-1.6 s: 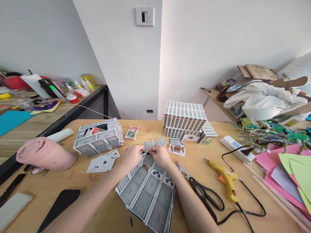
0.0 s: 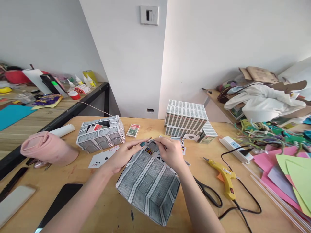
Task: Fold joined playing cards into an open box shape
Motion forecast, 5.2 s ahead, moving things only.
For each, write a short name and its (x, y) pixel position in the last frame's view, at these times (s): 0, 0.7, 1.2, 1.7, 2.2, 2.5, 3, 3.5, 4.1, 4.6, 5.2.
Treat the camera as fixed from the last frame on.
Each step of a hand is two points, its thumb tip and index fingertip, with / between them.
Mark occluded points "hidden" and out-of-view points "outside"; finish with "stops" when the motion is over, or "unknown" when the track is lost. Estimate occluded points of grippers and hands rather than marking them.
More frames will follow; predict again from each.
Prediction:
unfinished playing-card box: (149, 181) (149, 172) (147, 174) (146, 173) (152, 172) (151, 173) (151, 169) (147, 168) (148, 166) (140, 154) (140, 146)
left hand: (143, 145)/(149, 140) (144, 167)/(147, 147) (145, 170)/(143, 151) (142, 171)/(142, 151) (129, 168)/(148, 149) (133, 166)/(151, 149) (132, 161)/(153, 146) (131, 161)/(145, 150) (135, 163)/(145, 150) (137, 143)/(138, 150) (144, 142)/(139, 160)
right hand: (158, 142)/(153, 143) (165, 165)/(165, 155) (160, 173)/(159, 156) (160, 169)/(157, 154) (166, 159)/(152, 158) (167, 156)/(152, 161) (166, 155)/(158, 142) (164, 159)/(147, 144) (162, 158)/(149, 138) (152, 159)/(143, 139) (149, 158)/(153, 139)

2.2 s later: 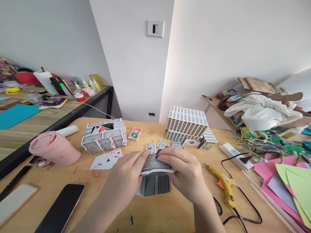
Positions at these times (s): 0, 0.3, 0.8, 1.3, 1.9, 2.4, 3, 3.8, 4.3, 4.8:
unfinished playing-card box: (155, 173) (154, 174) (155, 170) (151, 170) (152, 167) (144, 156) (144, 149) (136, 153) (146, 159) (143, 154)
left hand: (133, 169)/(152, 151) (137, 167)/(154, 152) (137, 162)/(156, 148) (136, 162)/(150, 152) (140, 164)/(149, 152) (142, 145)/(142, 152) (148, 144)/(143, 162) (162, 163)/(158, 162) (138, 163)/(142, 168) (146, 155)/(149, 135)
right hand: (168, 161)/(156, 160) (169, 159)/(155, 163) (168, 158)/(161, 145) (166, 162)/(151, 147) (165, 160)/(152, 141) (155, 161)/(147, 142) (152, 160)/(156, 142) (157, 152)/(155, 145) (165, 149)/(160, 134) (158, 145)/(160, 154)

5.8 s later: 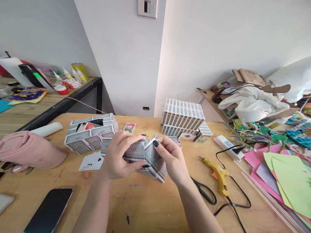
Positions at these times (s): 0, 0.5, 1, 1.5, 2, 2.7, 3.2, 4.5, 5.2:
unfinished playing-card box: (142, 154) (142, 155) (142, 157) (142, 154) (141, 153) (139, 160) (138, 161) (138, 156) (139, 157)
left hand: (147, 162)/(144, 138) (148, 165)/(144, 140) (146, 165)/(145, 141) (145, 157)/(154, 138) (143, 158)/(152, 138) (138, 142)/(136, 152) (138, 141)/(135, 151) (135, 136)/(132, 146) (138, 139)/(134, 148)
right hand: (155, 142)/(155, 150) (154, 143)/(157, 155) (149, 156)/(153, 159) (152, 149)/(151, 148) (153, 148)/(154, 151) (148, 152)/(149, 160) (147, 148)/(152, 159) (149, 144)/(152, 155) (149, 149)/(155, 159)

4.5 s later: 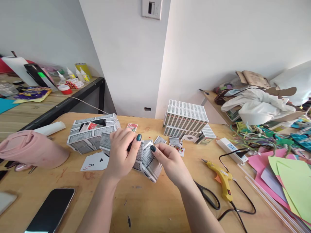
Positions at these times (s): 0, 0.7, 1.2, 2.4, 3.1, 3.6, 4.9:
unfinished playing-card box: (142, 158) (143, 159) (144, 159) (149, 156) (150, 157) (150, 157) (152, 152)
left hand: (139, 138)/(136, 147) (141, 140)/(138, 150) (142, 140)/(139, 150) (149, 144)/(147, 152) (150, 148)/(148, 155) (151, 148)/(148, 156) (153, 149)/(151, 156)
right hand: (153, 146)/(156, 157) (153, 151)/(159, 161) (154, 150)/(156, 159) (164, 150)/(155, 152) (163, 154)/(155, 158) (163, 156)/(159, 160) (165, 157)/(163, 160)

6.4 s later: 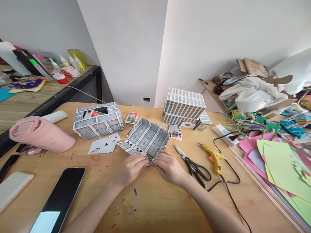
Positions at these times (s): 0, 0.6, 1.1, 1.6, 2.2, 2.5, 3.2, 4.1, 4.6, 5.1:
right hand: (156, 165)/(153, 168) (153, 166)/(157, 173) (156, 165)/(154, 167) (156, 165)/(153, 166) (157, 165)/(153, 166) (156, 166)/(154, 169) (156, 167)/(159, 174) (160, 162)/(155, 165) (161, 164)/(155, 168) (159, 164)/(155, 169)

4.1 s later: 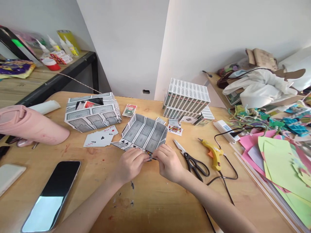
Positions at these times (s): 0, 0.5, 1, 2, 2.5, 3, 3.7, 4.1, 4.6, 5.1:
unfinished playing-card box: (144, 136) (144, 136) (145, 135) (149, 129) (149, 127) (148, 126) (148, 128) (147, 128) (148, 129) (151, 165)
left hand: (147, 158)/(149, 160) (147, 158)/(149, 161) (149, 159)/(150, 162) (148, 145)/(152, 149) (149, 137)/(152, 142) (150, 135)/(152, 140) (149, 135)/(150, 141) (146, 136)/(149, 140) (149, 139)/(151, 144) (144, 120)/(145, 126)
right hand: (159, 157)/(153, 160) (160, 160)/(153, 163) (157, 160)/(153, 165) (163, 147)/(159, 152) (164, 141)/(159, 143) (164, 138)/(160, 140) (163, 139)/(158, 143) (162, 138)/(155, 142) (161, 140)/(158, 144) (162, 137)/(163, 149)

